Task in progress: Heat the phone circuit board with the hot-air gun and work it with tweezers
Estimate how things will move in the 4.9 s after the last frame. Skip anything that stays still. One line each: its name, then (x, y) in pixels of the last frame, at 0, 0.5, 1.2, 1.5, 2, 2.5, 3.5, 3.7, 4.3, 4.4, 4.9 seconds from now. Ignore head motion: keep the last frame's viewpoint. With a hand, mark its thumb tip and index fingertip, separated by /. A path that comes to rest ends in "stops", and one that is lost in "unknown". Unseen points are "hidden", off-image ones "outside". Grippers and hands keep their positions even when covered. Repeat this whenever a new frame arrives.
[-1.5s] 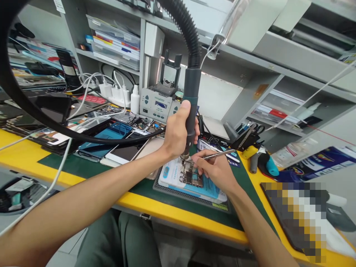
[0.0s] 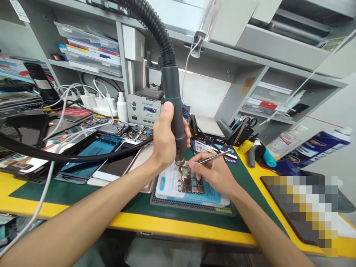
black hot-air gun: (175, 111) (171, 106) (171, 105) (173, 104) (174, 103) (179, 104) (182, 105) stops
metal tweezers: (211, 158) (211, 160) (210, 159) (210, 159) (211, 162) (211, 166) (212, 167) (212, 166) (215, 167) (216, 167) (217, 170)
left hand: (165, 96)/(188, 127) (157, 90)/(185, 124) (166, 91)/(187, 128) (167, 91)/(187, 128) (170, 92)/(189, 127) (174, 94)/(193, 126) (180, 95)/(196, 129) (179, 98)/(192, 134) (177, 94)/(192, 131) (176, 94)/(192, 131) (181, 94)/(194, 133)
right hand: (187, 164)/(189, 168) (186, 164)/(189, 169) (185, 161)/(189, 171) (186, 162)/(190, 170) (187, 165)/(192, 173) (186, 171)/(190, 178) (186, 170)/(189, 177) (185, 171)/(189, 177) (188, 171)/(191, 178) (189, 170)/(191, 178) (188, 175)/(193, 183)

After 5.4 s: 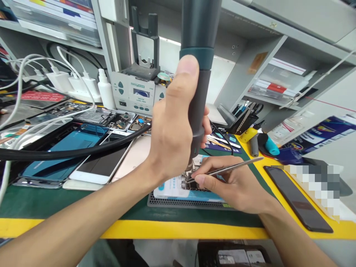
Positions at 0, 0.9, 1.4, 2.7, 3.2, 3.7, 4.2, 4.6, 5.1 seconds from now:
black hot-air gun: (197, 74) (192, 64) (196, 71) (185, 66) (188, 67) stops
metal tweezers: (227, 168) (233, 163) (233, 163) (236, 162) (235, 161) (234, 161) (235, 161) (234, 161) (229, 164)
left hand: (191, 56)/(218, 116) (182, 42)/(215, 111) (186, 51)/(213, 123) (169, 44)/(211, 113) (175, 42)/(218, 111) (181, 42)/(211, 120) (178, 54)/(215, 118) (166, 48)/(218, 116) (184, 34)/(216, 113)
right hand: (192, 176)/(195, 184) (199, 168)/(202, 177) (199, 167)/(204, 178) (201, 165)/(205, 175) (200, 165)/(205, 176) (200, 165)/(204, 175) (201, 165)/(204, 175) (201, 165)/(204, 175) (197, 168)/(200, 178)

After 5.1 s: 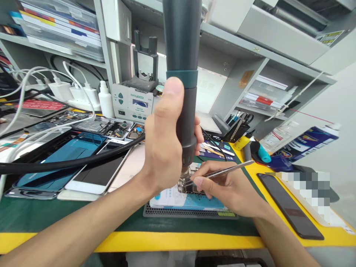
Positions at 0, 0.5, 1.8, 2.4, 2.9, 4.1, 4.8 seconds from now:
black hot-air gun: (183, 91) (186, 95) (190, 100) (192, 103) (192, 102) (201, 116) (201, 115)
metal tweezers: (221, 172) (220, 168) (227, 165) (227, 172) (230, 173) stops
left hand: (179, 69)/(206, 128) (185, 74)/(207, 127) (179, 86)/(204, 138) (183, 87)/(210, 136) (179, 89)/(215, 132) (197, 91)/(221, 144) (197, 99)/(222, 143)
right hand: (192, 176)/(195, 186) (191, 176)/(200, 180) (194, 179)/(205, 181) (196, 194)/(205, 191) (198, 193)/(205, 190) (203, 196)/(209, 188) (202, 195)/(210, 188)

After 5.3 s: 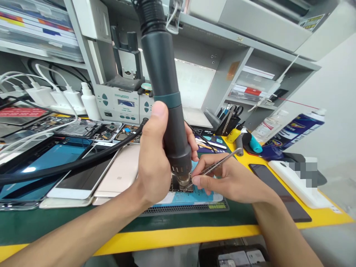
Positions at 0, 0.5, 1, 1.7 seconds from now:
black hot-air gun: (169, 110) (172, 110) (174, 117) (207, 132)
metal tweezers: (217, 165) (211, 163) (207, 161) (209, 160)
left hand: (163, 92)/(195, 139) (165, 98)/(197, 136) (160, 107)/(193, 142) (220, 109)/(217, 156)
right hand: (188, 190)/(196, 182) (190, 186)/(195, 179) (191, 188)/(194, 181) (189, 180)/(195, 179)

